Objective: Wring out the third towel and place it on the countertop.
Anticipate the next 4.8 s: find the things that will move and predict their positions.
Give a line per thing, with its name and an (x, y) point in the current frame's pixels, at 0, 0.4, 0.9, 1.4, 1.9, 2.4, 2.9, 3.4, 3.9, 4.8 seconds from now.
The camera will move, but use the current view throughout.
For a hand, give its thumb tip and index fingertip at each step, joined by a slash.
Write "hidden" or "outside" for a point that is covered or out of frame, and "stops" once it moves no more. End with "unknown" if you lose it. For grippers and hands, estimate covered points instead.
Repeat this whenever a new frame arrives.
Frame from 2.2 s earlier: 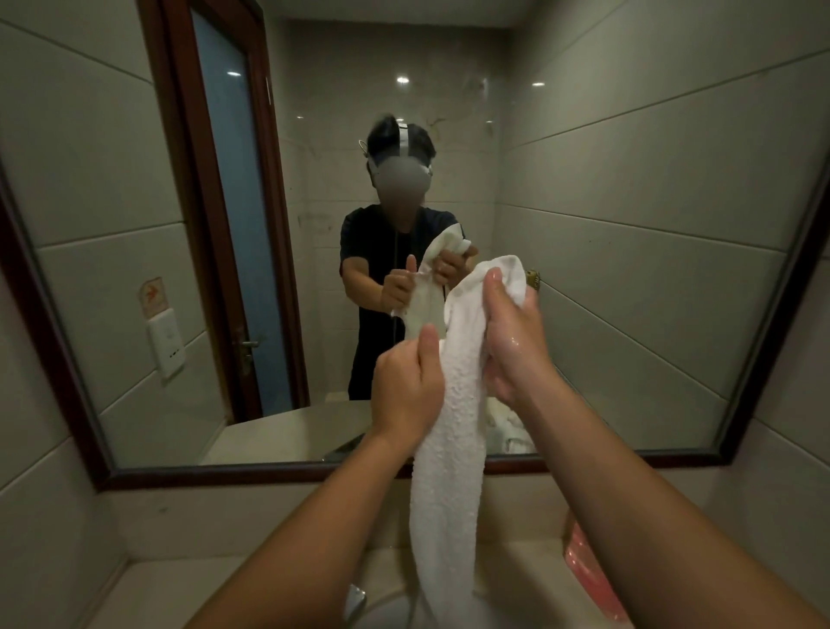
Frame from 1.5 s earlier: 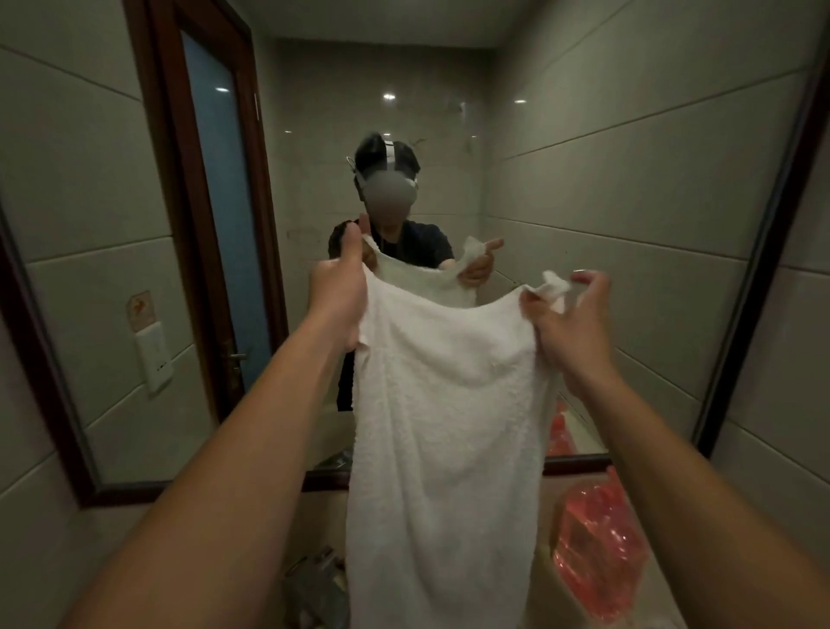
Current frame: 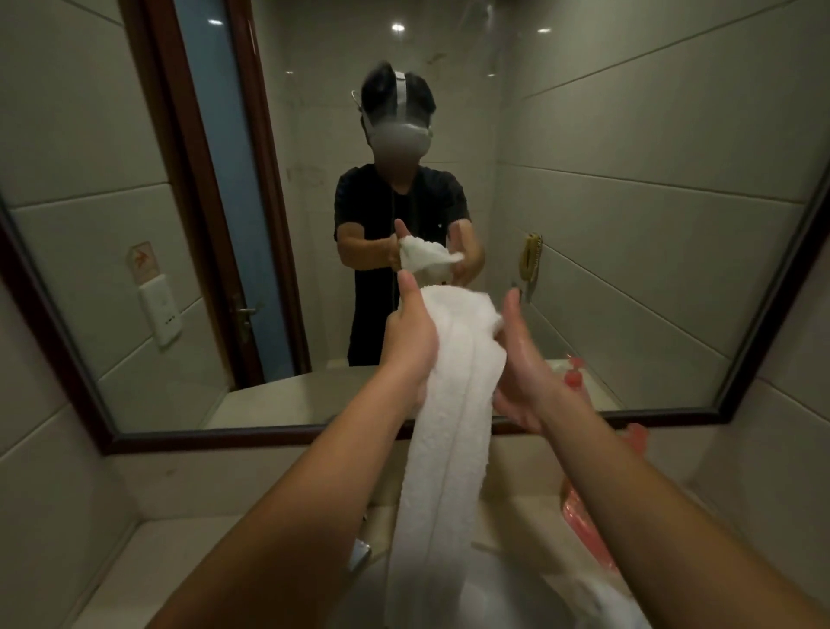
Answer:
white towel with red logo: (447, 434) (452, 446) (451, 500) (454, 490) (454, 487) (445, 472) (449, 474) (453, 464) (463, 496) (398, 439)
left hand: (399, 259)/(436, 303) (424, 278)/(445, 314) (397, 352)/(462, 399) (417, 341)/(422, 410) (416, 350)/(445, 361) (416, 317)/(444, 357) (425, 357)/(420, 361) (446, 332)/(448, 353) (514, 373)/(467, 367) (335, 359)/(333, 358)
right hand: (507, 292)/(447, 314) (443, 387)/(440, 384) (465, 360)/(444, 402) (464, 390)/(448, 417) (459, 354)/(451, 393) (471, 359)/(460, 359) (462, 330)/(443, 357) (472, 374)/(452, 374) (519, 421)/(521, 450) (483, 410)/(478, 441)

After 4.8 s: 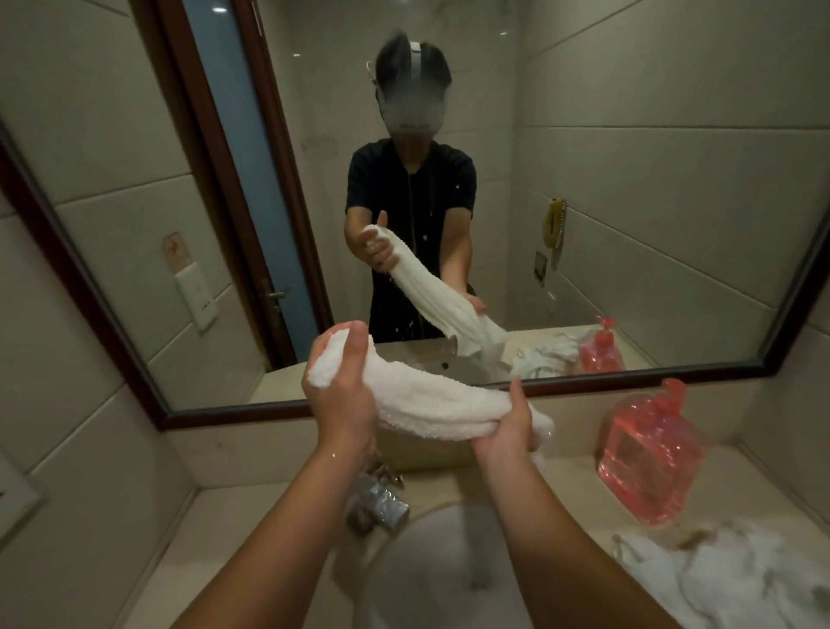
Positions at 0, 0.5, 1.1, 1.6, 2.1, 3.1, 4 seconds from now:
white towel with red logo: (428, 399) (451, 389) (488, 456) (522, 476) (495, 465) (437, 536) (404, 561)
left hand: (362, 320)/(360, 321) (467, 326)/(437, 291) (503, 406)/(481, 400) (522, 427)/(512, 425) (487, 422)/(472, 408) (428, 503)/(418, 502) (412, 533)/(405, 534)
right hand: (511, 370)/(508, 402) (476, 318)/(465, 324) (542, 391)/(499, 398) (568, 460)/(512, 495) (527, 453)/(482, 466) (471, 485)/(457, 497) (415, 476)/(407, 491)

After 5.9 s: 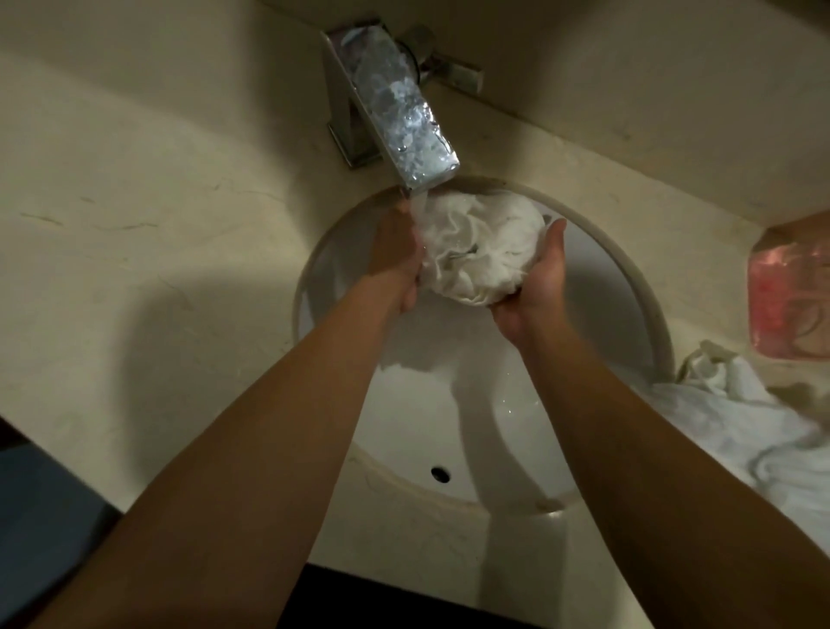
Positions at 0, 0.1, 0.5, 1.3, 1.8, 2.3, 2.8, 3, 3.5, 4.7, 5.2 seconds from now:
white towel with red logo: (479, 246) (479, 247) (470, 248) (453, 251) (432, 246) (460, 242) (466, 255) (469, 257) (449, 267) (440, 331) (430, 269)

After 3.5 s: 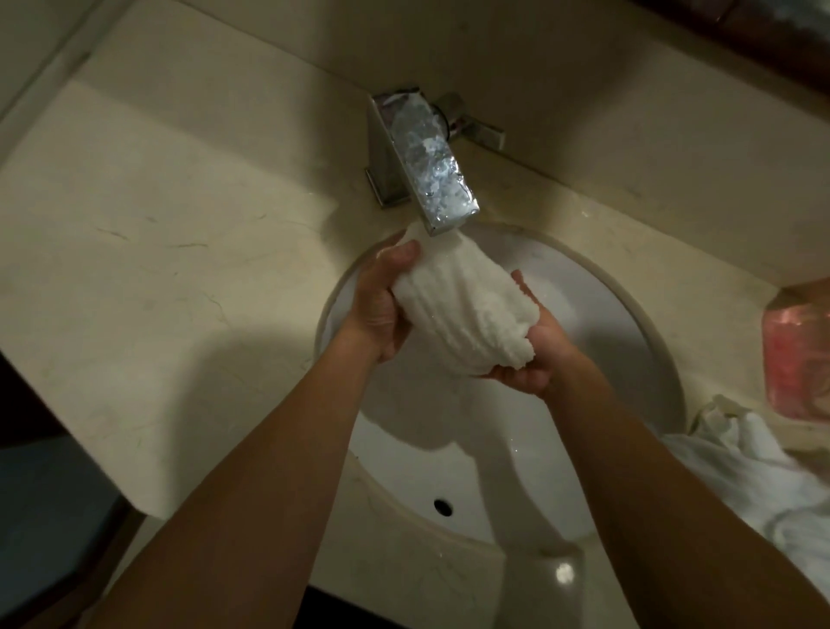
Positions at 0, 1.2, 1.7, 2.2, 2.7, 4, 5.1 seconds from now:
white towel with red logo: (464, 301) (451, 361) (446, 301) (428, 280) (403, 278) (454, 296) (444, 283)
left hand: (437, 252)/(445, 246) (426, 241)/(439, 260) (403, 220)/(448, 243) (335, 221)/(370, 216) (305, 230)/(368, 242) (368, 227)/(398, 241) (372, 215)/(410, 248)
right hand: (508, 270)/(462, 290) (439, 252)/(429, 280) (525, 242)/(485, 261) (495, 243)/(445, 259) (440, 231)/(404, 248) (483, 263)/(453, 265) (489, 245)/(445, 254)

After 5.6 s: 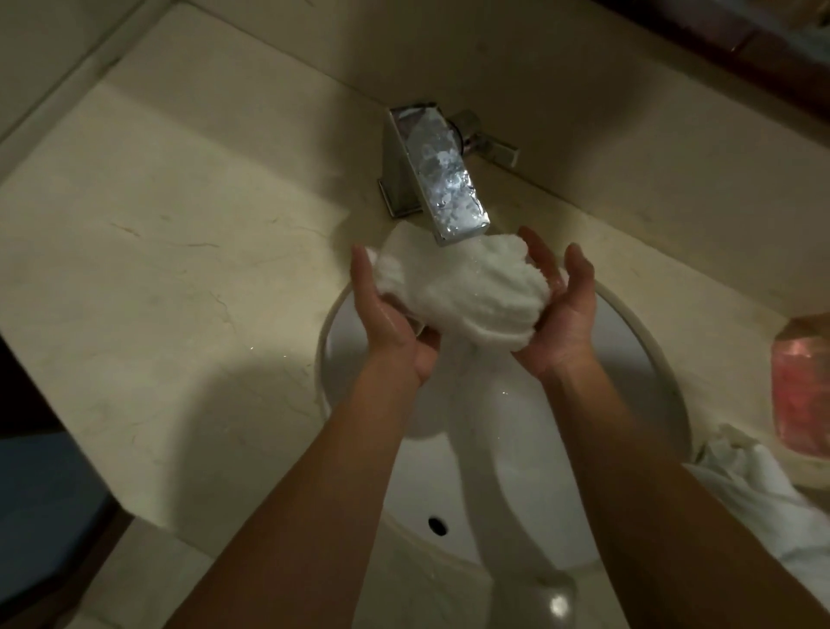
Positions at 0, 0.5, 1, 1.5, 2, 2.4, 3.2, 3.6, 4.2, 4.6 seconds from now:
white towel with red logo: (463, 285) (470, 292) (474, 304) (467, 299) (443, 302) (479, 300) (459, 274) (452, 271) (491, 335) (629, 339)
left hand: (367, 243)/(419, 243) (383, 230)/(448, 242) (404, 224)/(435, 250) (404, 216)/(436, 240) (355, 224)/(405, 251) (369, 223)/(432, 247) (392, 195)/(406, 219) (382, 193)/(397, 224) (433, 263)/(444, 285) (652, 207)/(590, 255)
right hand: (554, 243)/(514, 239) (519, 269)/(489, 264) (521, 256)/(496, 256) (517, 245)/(471, 251) (501, 252)/(466, 261) (539, 266)/(510, 266) (551, 162)/(519, 169) (552, 144)/(497, 154) (547, 286)/(512, 280) (721, 335)/(614, 299)

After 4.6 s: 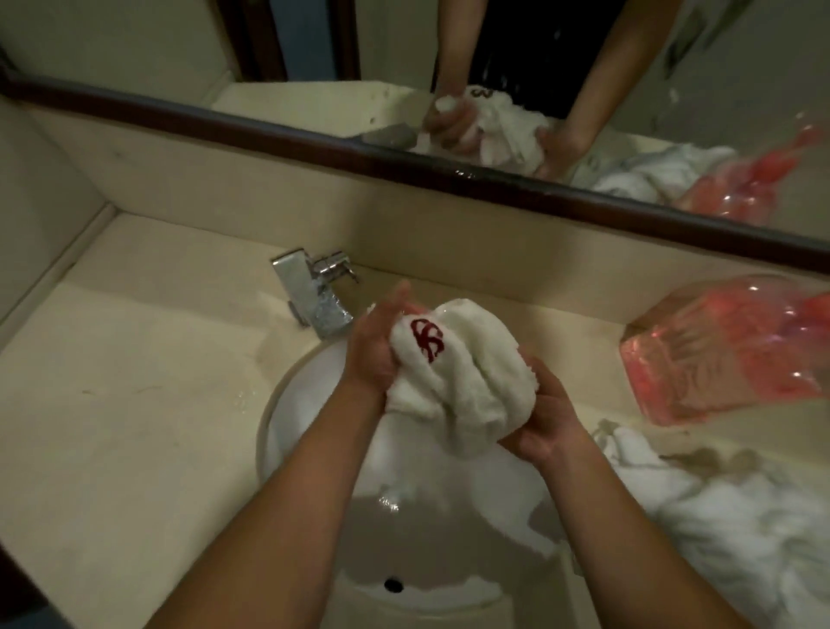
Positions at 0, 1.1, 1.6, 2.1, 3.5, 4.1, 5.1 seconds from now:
white towel with red logo: (460, 374) (463, 342) (445, 353) (445, 335) (474, 381) (498, 325) (465, 394)
left hand: (428, 290)/(423, 324) (427, 255)/(448, 266) (459, 298)/(430, 278) (467, 258)/(427, 269) (495, 323)/(474, 330) (448, 236)/(435, 217) (472, 340)/(459, 330)
right hand: (502, 356)/(460, 347) (493, 392)/(437, 356) (398, 399)/(466, 303) (391, 406)/(483, 299) (443, 417)/(456, 416) (502, 375)/(455, 359) (431, 430)/(446, 410)

